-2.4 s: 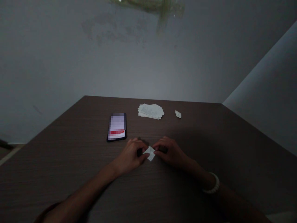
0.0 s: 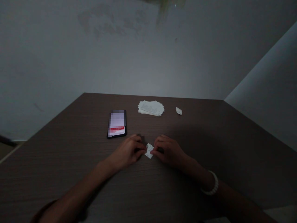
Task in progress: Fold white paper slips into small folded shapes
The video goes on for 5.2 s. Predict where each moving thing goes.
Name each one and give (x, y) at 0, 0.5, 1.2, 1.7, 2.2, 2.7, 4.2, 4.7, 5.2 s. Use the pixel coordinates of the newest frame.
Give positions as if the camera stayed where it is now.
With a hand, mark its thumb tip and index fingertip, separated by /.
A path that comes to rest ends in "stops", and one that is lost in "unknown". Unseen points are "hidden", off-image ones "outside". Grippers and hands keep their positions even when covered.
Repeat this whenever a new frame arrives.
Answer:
left hand: (145, 151)/(147, 153) (145, 151)/(147, 152) (143, 152)/(144, 155) (141, 151)/(143, 153) (142, 151)/(142, 154) (142, 148)/(143, 151) (142, 155)/(141, 156) (148, 150)/(143, 153) (147, 150)/(144, 152)
right hand: (152, 153)/(156, 153) (150, 159)/(154, 152) (152, 151)/(153, 152) (155, 149)/(154, 150) (155, 147)/(152, 146) (156, 149)/(154, 149) (159, 153)/(150, 154) (159, 155)/(149, 155) (152, 152)/(150, 151)

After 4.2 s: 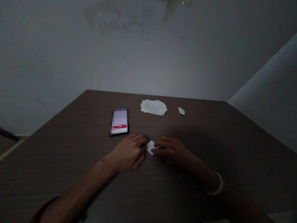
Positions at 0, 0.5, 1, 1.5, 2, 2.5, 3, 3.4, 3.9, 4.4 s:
left hand: (145, 154)/(143, 155) (150, 149)/(145, 152) (149, 149)/(146, 151) (148, 149)/(149, 152) (146, 153)/(150, 155) (150, 151)/(148, 154) (148, 151)/(145, 155) (148, 151)/(147, 154) (143, 152)/(138, 157) (143, 152)/(140, 157)
right hand: (161, 152)/(152, 153) (162, 154)/(151, 154) (155, 151)/(153, 150) (156, 152)/(154, 152) (157, 153)/(155, 152) (159, 153)/(158, 152) (156, 148)/(157, 149) (156, 151)/(155, 152) (152, 153)/(154, 151) (152, 154)/(149, 151)

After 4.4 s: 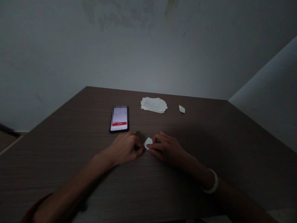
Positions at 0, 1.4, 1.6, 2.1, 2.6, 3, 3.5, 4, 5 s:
left hand: (142, 148)/(139, 153) (146, 147)/(145, 149) (146, 148)/(146, 148) (147, 146)/(147, 146) (149, 144)/(147, 150) (148, 143)/(149, 146) (145, 144)/(147, 146) (144, 146)/(141, 151) (145, 144)/(145, 146)
right hand: (151, 150)/(148, 148) (153, 149)/(155, 146) (153, 150)/(155, 145) (152, 148)/(156, 146) (153, 144)/(154, 145) (154, 142)/(154, 144) (156, 143)/(155, 147) (153, 148)/(154, 148) (155, 144)/(155, 145)

